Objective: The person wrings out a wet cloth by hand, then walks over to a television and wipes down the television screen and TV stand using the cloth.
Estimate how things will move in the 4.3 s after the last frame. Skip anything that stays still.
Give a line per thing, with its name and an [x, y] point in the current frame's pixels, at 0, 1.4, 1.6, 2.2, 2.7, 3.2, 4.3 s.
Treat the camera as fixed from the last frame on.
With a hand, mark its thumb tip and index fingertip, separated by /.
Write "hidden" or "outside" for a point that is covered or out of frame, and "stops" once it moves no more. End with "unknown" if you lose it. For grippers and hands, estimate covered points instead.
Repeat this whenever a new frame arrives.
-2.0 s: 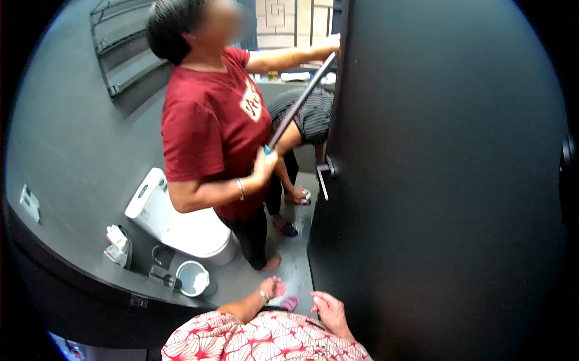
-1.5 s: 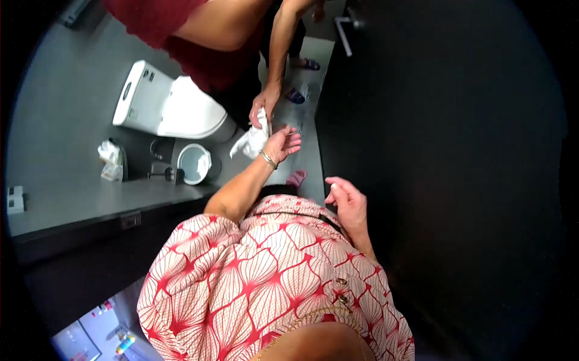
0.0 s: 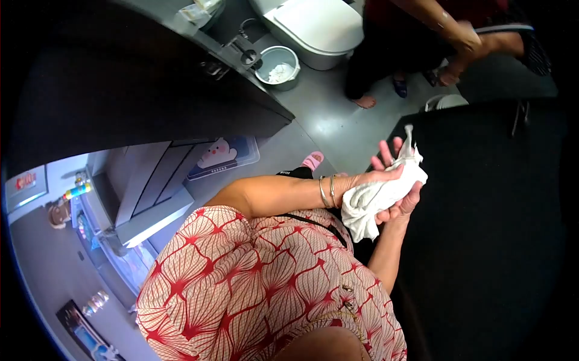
white cloth: [382, 192] [243, 179] [179, 204] [140, 308] [131, 296] [147, 330] [158, 354]
left hand: [396, 170]/[405, 196] [231, 191]/[237, 190] [171, 211]/[176, 206] [156, 299]/[151, 293] [134, 289]/[133, 286] [153, 321]/[149, 312] [166, 353]/[165, 352]
right hand: [420, 182]/[403, 145] [222, 174]/[225, 161] [165, 202]/[167, 195] [138, 296]/[135, 298] [131, 285]/[133, 284] [148, 328]/[151, 325] [159, 353]/[159, 355]

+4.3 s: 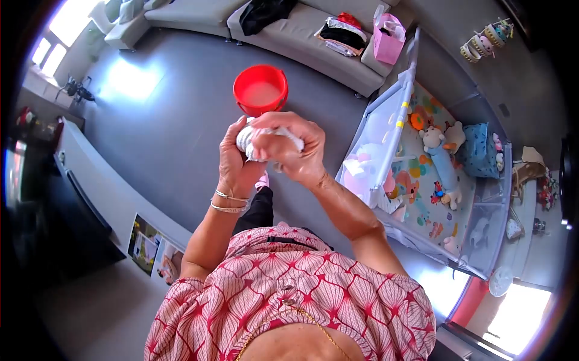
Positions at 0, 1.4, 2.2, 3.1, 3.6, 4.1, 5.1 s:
white cloth: [261, 142] [261, 12] [263, 27] [254, 27] [239, 9] outside [258, 16]
left hand: [241, 116]/[256, 116] [284, 12]/[284, 10] [285, 30]/[285, 31] [238, 11]/[230, 10] [227, 16]/[243, 7] outside [292, 12]/[284, 15]
right hand: [264, 142]/[260, 126] [242, 10]/[236, 16] [238, 25]/[236, 31] [240, 14]/[243, 16] outside [260, 4]/[251, 5] [237, 12]/[234, 17]

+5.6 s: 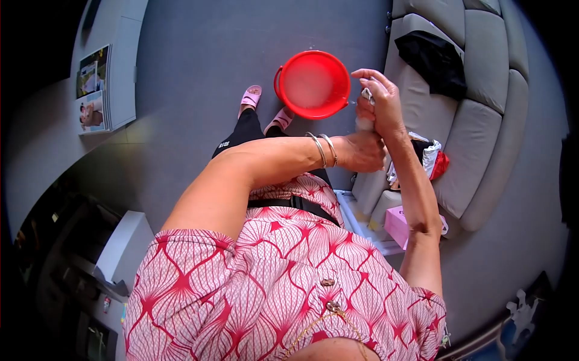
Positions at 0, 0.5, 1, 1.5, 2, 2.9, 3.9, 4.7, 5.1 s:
white cloth: [365, 119] [372, 128] [201, 66] [78, 84] hidden hidden hidden hidden hidden
left hand: [378, 166]/[369, 157] [374, 163]/[368, 154] [192, 67]/[193, 62] [58, 93]/[59, 80] [59, 39]/[61, 36] unknown
right hand: [366, 81]/[354, 76] [359, 76]/[354, 70] [219, 52]/[212, 52] [87, 83]/[103, 71] unknown

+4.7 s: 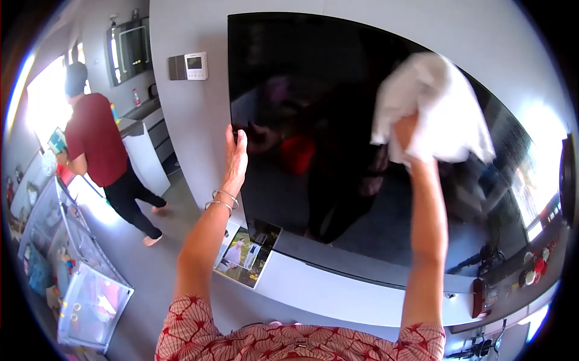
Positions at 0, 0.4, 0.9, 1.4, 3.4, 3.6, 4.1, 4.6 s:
white cloth: [432, 108] [248, 78] [414, 96] [525, 177] [512, 235] [494, 236] [528, 213] [531, 245]
left hand: [241, 130]/[230, 125] [229, 131]/[230, 124] [228, 165]/[221, 155] [359, 276]/[341, 252] [441, 341]/[430, 342] [440, 339]/[428, 341] [500, 260]/[499, 254] [501, 253]/[501, 248]
right hand: [403, 105]/[430, 84] [215, 88]/[210, 69] [406, 87]/[407, 63] [523, 177]/[532, 155] [506, 248]/[508, 240] [490, 259]/[489, 250] [525, 223]/[527, 214] [528, 241]/[531, 237]

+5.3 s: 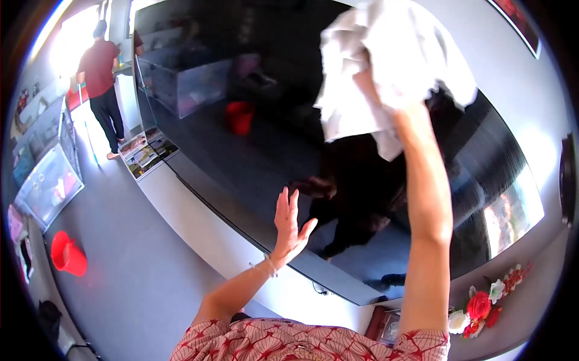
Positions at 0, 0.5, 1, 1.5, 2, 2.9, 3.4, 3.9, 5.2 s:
white cloth: [391, 68] [227, 187] [337, 280] [294, 247] [256, 216] [321, 265] [321, 267] [320, 268] [288, 211]
left hand: [315, 221]/[296, 194] [204, 281]/[200, 275] [215, 314]/[211, 310] unknown
right hand: [360, 61]/[369, 39] [228, 187]/[223, 183] [329, 283]/[326, 277] unknown

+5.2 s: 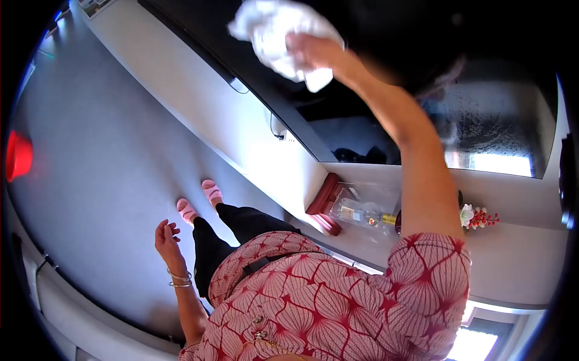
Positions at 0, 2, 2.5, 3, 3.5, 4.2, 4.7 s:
white cloth: [285, 38] [293, 77] [444, 14] [342, 141] [507, 160] hidden outside
left hand: [165, 226]/[167, 220] [178, 224]/[179, 218] [177, 213]/[178, 207] [173, 227]/[174, 223] [181, 198]/[182, 193] [119, 218]/[121, 213] [105, 181]/[107, 177]
right hand: [290, 40]/[288, 44] [292, 78]/[285, 62] unknown

